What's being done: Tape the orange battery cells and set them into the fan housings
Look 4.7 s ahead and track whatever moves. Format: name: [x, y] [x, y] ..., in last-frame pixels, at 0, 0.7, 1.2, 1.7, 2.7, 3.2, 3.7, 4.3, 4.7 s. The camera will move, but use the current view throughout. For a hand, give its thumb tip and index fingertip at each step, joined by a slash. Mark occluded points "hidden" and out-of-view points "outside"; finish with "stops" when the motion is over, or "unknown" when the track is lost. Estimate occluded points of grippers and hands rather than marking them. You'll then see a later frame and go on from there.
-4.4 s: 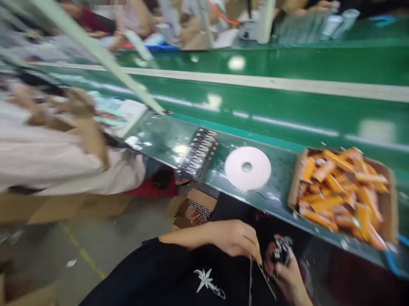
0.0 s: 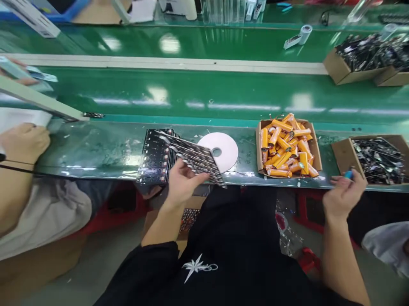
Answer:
black circuit board panel: [192, 158] [203, 150] [220, 157] [214, 156] [228, 168] [233, 176] [232, 184] [234, 196] [236, 203]
blue-handled cutters: [347, 176] [258, 193] [257, 198] [254, 195] [257, 191] [260, 187] [260, 192] [261, 192] [265, 192]
thin black board edge strip: hidden hidden hidden hidden hidden hidden [255, 192] [256, 197] [259, 203]
left hand: [209, 170]/[191, 153] [227, 173]/[211, 155] [230, 170]/[224, 158] [228, 172]/[221, 158] [240, 178]/[235, 170] [241, 183]/[239, 177] [235, 178]/[236, 169] [240, 178]/[238, 178] [242, 181]/[241, 182]
right hand: [338, 178]/[338, 167] [256, 198]/[252, 181] [261, 201]/[248, 196] [257, 198]/[246, 190] [261, 191]/[247, 187] [263, 187]/[252, 182] [265, 191]/[252, 197] [266, 191]/[252, 191] [270, 189]/[256, 193]

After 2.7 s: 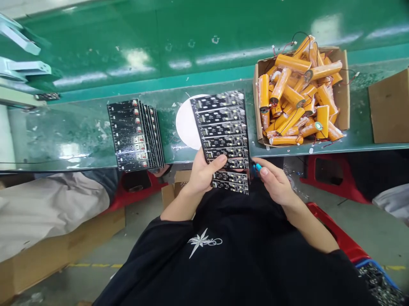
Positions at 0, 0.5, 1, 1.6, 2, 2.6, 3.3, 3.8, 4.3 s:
black circuit board panel: [224, 140] [230, 149] [230, 159] [234, 171] [236, 178] [235, 183] [243, 178] [236, 210] [243, 204]
blue-handled cutters: [257, 167] [261, 162] [260, 168] [262, 167] [266, 168] [307, 184] [352, 132] stops
thin black board edge strip: hidden hidden [253, 170] [254, 175] [258, 182] [308, 205] hidden hidden hidden
left hand: [231, 156]/[227, 144] [234, 162]/[234, 153] [223, 158]/[227, 143] [230, 155]/[232, 154] [234, 158]/[236, 158] [238, 165]/[239, 165] [250, 169]/[249, 169] [260, 203]/[248, 204] [262, 190]/[253, 186]
right hand: [260, 168]/[244, 163] [264, 163]/[250, 157] [266, 168]/[250, 174] [267, 167]/[250, 167] [272, 165]/[255, 169] [309, 183]/[295, 180] [321, 154]/[320, 135] [265, 177]/[261, 179] [256, 189]/[260, 184]

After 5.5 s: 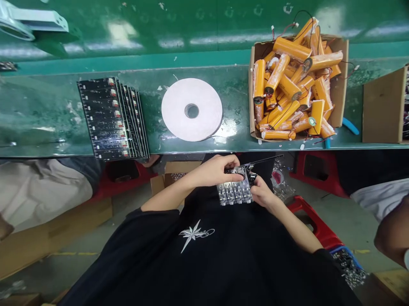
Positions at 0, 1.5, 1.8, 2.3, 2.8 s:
black circuit board panel: [235, 187] [262, 176] [260, 179] [248, 190] [242, 192]
thin black board edge strip: [261, 160] [248, 138] [255, 193] [213, 188] [208, 195]
left hand: [245, 179]/[236, 172] [244, 169]/[249, 176] [244, 180]/[259, 167] [239, 192]/[243, 190] [238, 193]/[230, 199]
right hand: [250, 189]/[238, 179] [292, 179]/[287, 155] [268, 181]/[257, 176] [254, 191]/[248, 191] [246, 196]/[241, 194]

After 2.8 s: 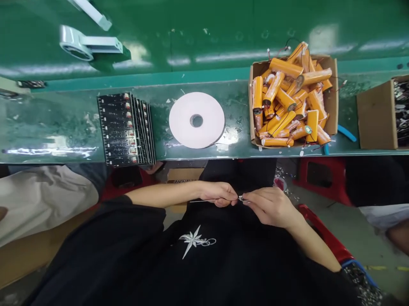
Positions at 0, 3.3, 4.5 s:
white tape roll: [197, 120] [212, 119] [185, 110]
left hand: [240, 199]/[232, 205] [224, 156]/[223, 139] [211, 135]/[190, 113]
right hand: [248, 201]/[242, 200] [224, 185]/[238, 154] [270, 148]/[275, 142]

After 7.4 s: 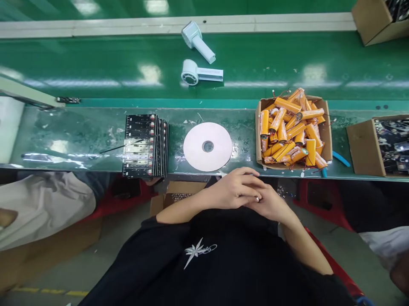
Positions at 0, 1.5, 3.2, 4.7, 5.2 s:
white tape roll: [208, 146] [235, 164] [208, 144] hidden [221, 120]
pale blue fan housing half: [199, 74] [199, 74] [297, 84] [328, 77] [328, 77]
orange battery cell: hidden [293, 171] [347, 69] [340, 83] [340, 83]
left hand: [258, 197]/[262, 201] [237, 187]/[244, 170] [278, 91]/[277, 93] unknown
right hand: [240, 198]/[239, 196] [281, 162]/[306, 159] [333, 77]/[348, 57] [260, 174]/[252, 174] [241, 205]/[235, 205]

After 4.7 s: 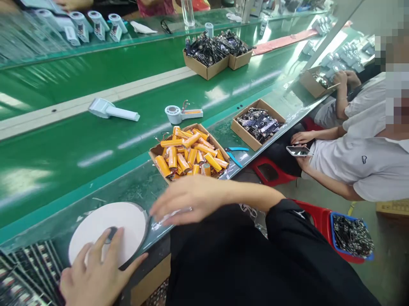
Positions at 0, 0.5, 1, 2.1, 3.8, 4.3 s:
white tape roll: hidden [62, 217] [71, 224] [138, 201] [93, 234] [93, 234]
pale blue fan housing half: [112, 110] [112, 110] [112, 110] [112, 110] hidden [179, 116]
orange battery cell: hidden hidden hidden [199, 175] hidden [179, 97]
right hand: [160, 219]/[157, 223] [173, 255]/[175, 257] [203, 169]/[203, 161] [194, 167]/[199, 156] unknown

